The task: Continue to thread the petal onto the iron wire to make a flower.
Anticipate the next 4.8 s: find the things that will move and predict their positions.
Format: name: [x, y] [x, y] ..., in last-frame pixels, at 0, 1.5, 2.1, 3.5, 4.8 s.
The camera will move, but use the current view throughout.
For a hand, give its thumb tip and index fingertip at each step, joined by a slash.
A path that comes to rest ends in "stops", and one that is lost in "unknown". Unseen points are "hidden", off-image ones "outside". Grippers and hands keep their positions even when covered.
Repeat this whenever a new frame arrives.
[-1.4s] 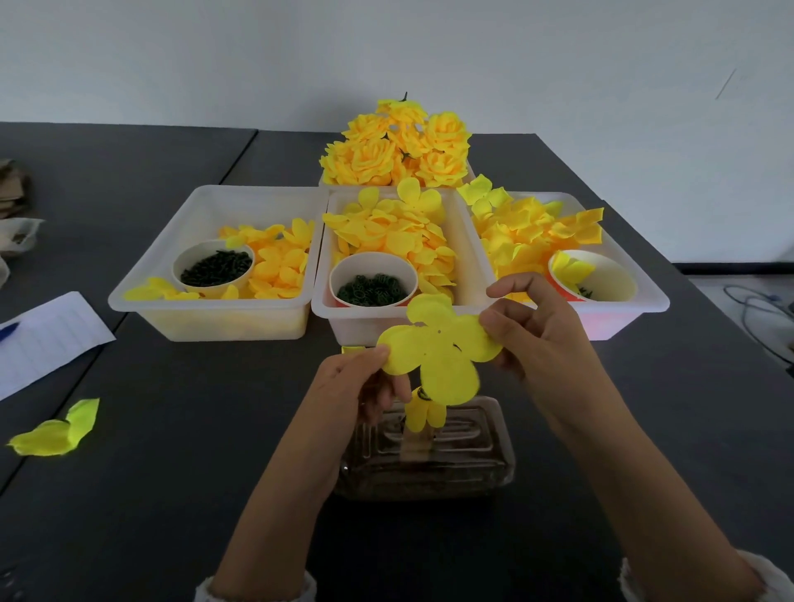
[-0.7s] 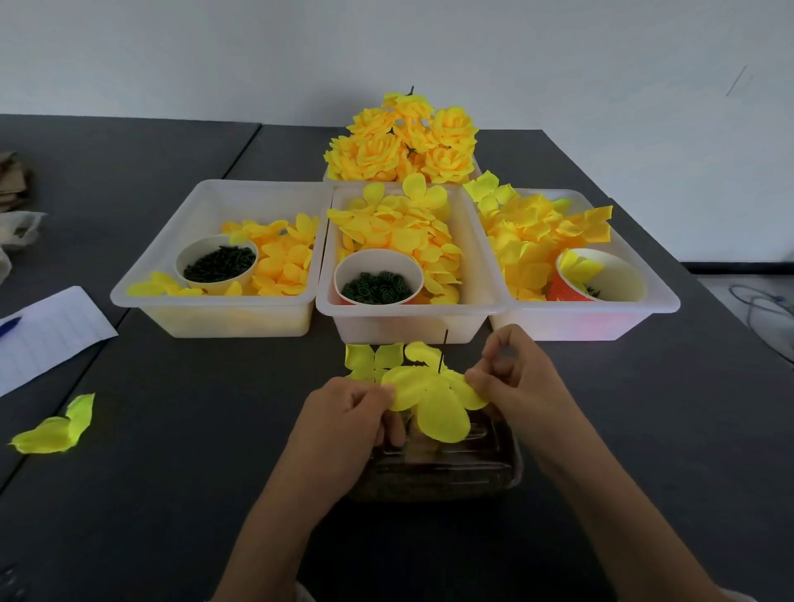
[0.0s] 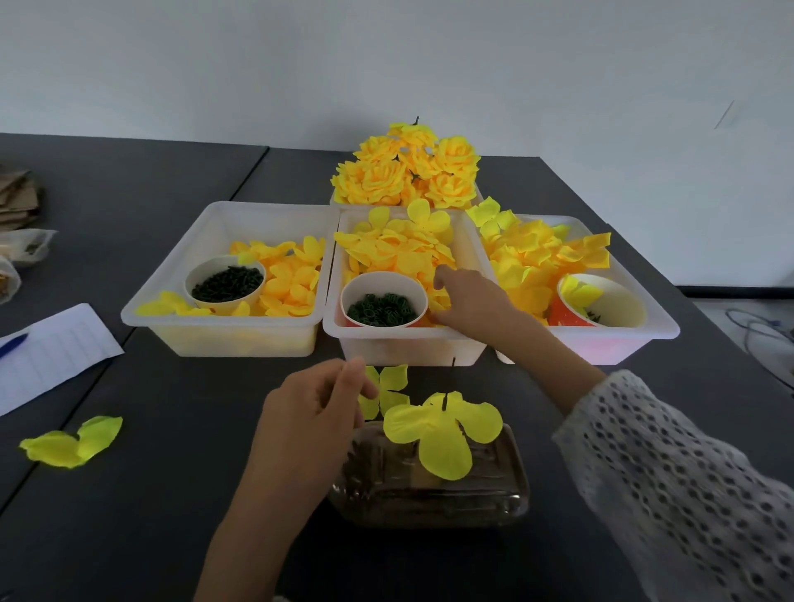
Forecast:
yellow rounded fabric petal: hidden hidden [477, 275] [457, 363] [446, 420]
left hand: [351, 354]/[376, 397] [384, 344]/[412, 369] [383, 309]/[411, 312] [405, 357]/[420, 402] [412, 398]/[385, 426]
right hand: [432, 309]/[440, 287] [445, 326]/[447, 316] [489, 245]/[464, 258] [484, 325]/[468, 350] [473, 390]/[486, 415]

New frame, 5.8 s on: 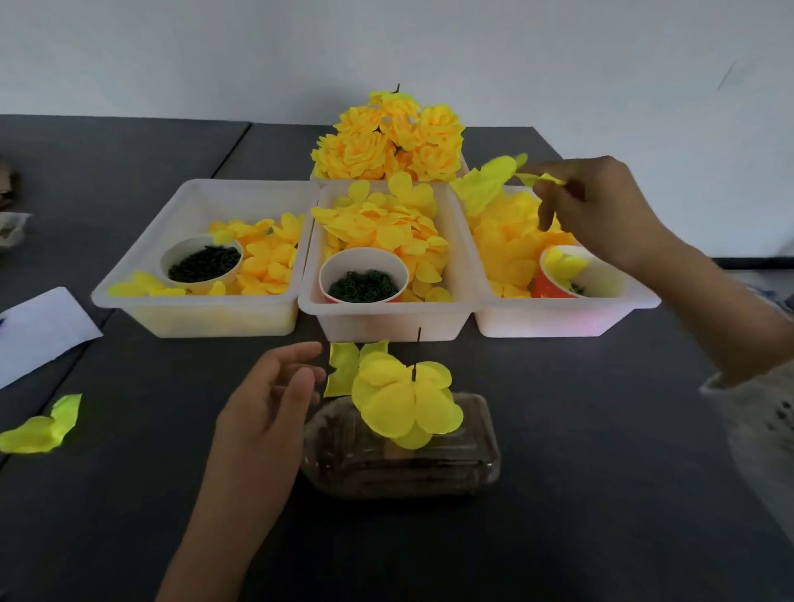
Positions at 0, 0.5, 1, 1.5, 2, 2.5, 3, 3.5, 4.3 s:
yellow pointed fabric petal: [496, 180] [411, 285] [405, 303] [413, 312] [424, 326] [430, 330] [418, 315] [414, 336] [413, 373]
left hand: [303, 370]/[324, 345] [346, 288]/[402, 384] [354, 304]/[367, 349] [366, 315]/[382, 344] [379, 320]/[399, 334] [403, 331]/[412, 342] [377, 316]/[395, 352] [358, 320]/[376, 369] [369, 336]/[360, 375]
right hand: [541, 183]/[516, 174] [466, 282]/[427, 243] [472, 282]/[448, 250] [436, 323]/[438, 342] [453, 321]/[432, 324] [447, 292]/[423, 309] [459, 310]/[459, 340] [457, 299]/[457, 355] [453, 349]/[461, 388]

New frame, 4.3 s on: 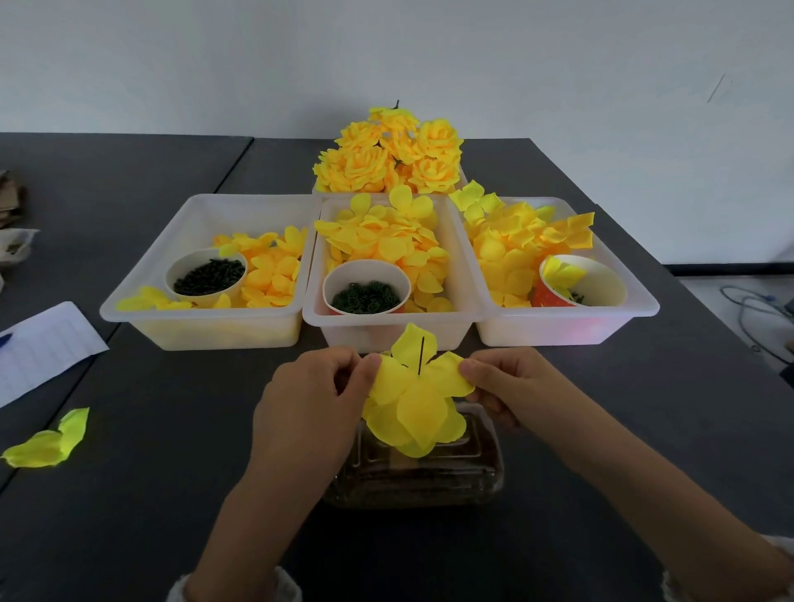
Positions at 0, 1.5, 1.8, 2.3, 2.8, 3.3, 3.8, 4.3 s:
yellow pointed fabric petal: [418, 384] [422, 419] stops
yellow creased fabric petal: [562, 274] [555, 273] [555, 268] [579, 224] [522, 273] [412, 347] [430, 338] [399, 319]
left hand: [374, 348]/[365, 386] [320, 349]/[325, 390] [333, 349]/[341, 391] [328, 346]/[337, 389] [392, 305]/[435, 352] [436, 356]/[453, 328] [432, 349]/[441, 389] [428, 296]/[424, 329]
right hand: [456, 359]/[465, 398] [547, 255]/[544, 253] [554, 251]/[545, 250] [604, 201]/[589, 206] [586, 255]/[562, 274] [469, 301]/[448, 330] [481, 308]/[461, 329] [447, 295]/[462, 349]

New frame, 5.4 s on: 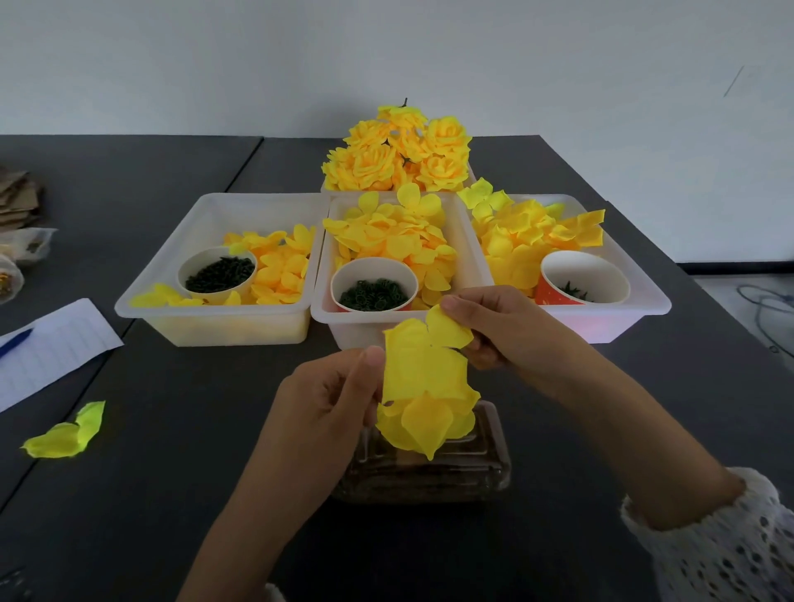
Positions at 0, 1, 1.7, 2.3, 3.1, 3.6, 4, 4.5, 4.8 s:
yellow creased fabric petal: [427, 351] [436, 359] [422, 394] [421, 401] [412, 402] [419, 402] [419, 398] [428, 408] [428, 408]
left hand: [375, 352]/[376, 408] [404, 353]/[397, 408] [403, 390]/[392, 429] [408, 406]/[392, 437] [356, 387]/[363, 424] [369, 379]/[369, 419] [366, 376]/[367, 405] [431, 418]/[433, 371] [428, 421]/[431, 373]
right hand: [438, 299]/[458, 335] [445, 306]/[441, 337] [433, 347]/[458, 382] [431, 366]/[454, 394] [402, 326]/[422, 349] [387, 354]/[424, 363] [401, 338]/[400, 341] [528, 226]/[519, 230] [522, 275]/[530, 259]

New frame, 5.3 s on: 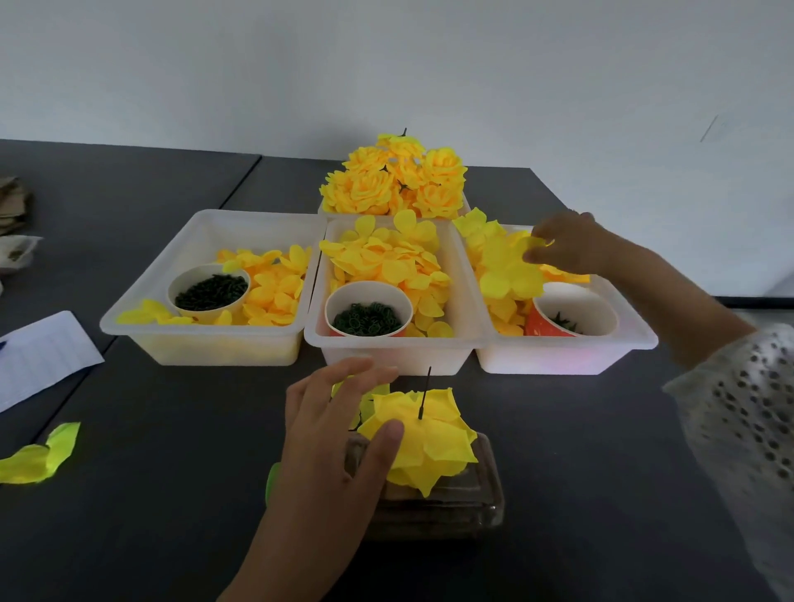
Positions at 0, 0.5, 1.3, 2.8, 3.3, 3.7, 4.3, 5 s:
yellow four-lobed fabric petal: [511, 264] [483, 296] [437, 362] [379, 381] [408, 383] [425, 391] [428, 394] [430, 381]
left hand: [401, 427]/[405, 374] [397, 377]/[410, 345] [388, 343]/[427, 332] [362, 338]/[376, 324] [344, 355]/[374, 414] [366, 361]/[388, 415] [378, 369]/[367, 426] [382, 353]/[366, 409]
right hand: [523, 254]/[535, 249] [509, 276]/[488, 284] [477, 349]/[434, 340] [421, 302]/[406, 365] [432, 316]/[452, 359] [460, 329]/[462, 371] [447, 336]/[454, 379] [463, 327]/[460, 363]

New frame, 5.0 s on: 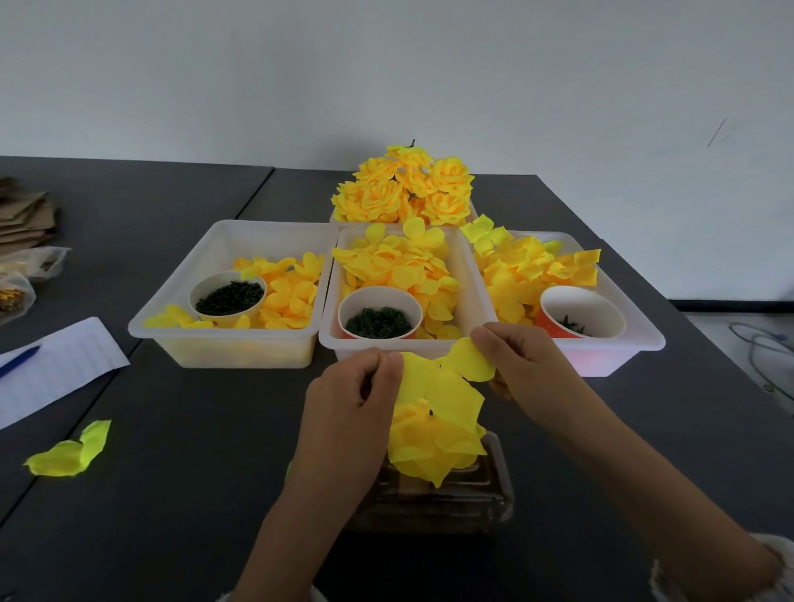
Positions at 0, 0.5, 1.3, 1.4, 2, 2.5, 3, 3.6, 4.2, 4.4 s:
yellow four-lobed fabric petal: [440, 379] [438, 379] [435, 409] [436, 410] [436, 415] [435, 413] [433, 416] [436, 415] [435, 424] [434, 426]
left hand: [395, 352]/[380, 404] [395, 351]/[381, 403] [396, 388]/[383, 433] [397, 391]/[383, 438] [396, 395]/[387, 436] [399, 396]/[387, 438] [401, 398]/[390, 435] [400, 394]/[391, 423] [399, 406]/[387, 436] [399, 415]/[387, 446]
right hand: [471, 327]/[469, 363] [466, 330]/[464, 364] [454, 360]/[466, 398] [456, 361]/[468, 399] [408, 468]/[449, 428] [412, 446]/[447, 421] [453, 418]/[463, 434] [474, 356]/[476, 391] [462, 395]/[474, 424] [460, 408]/[473, 438]

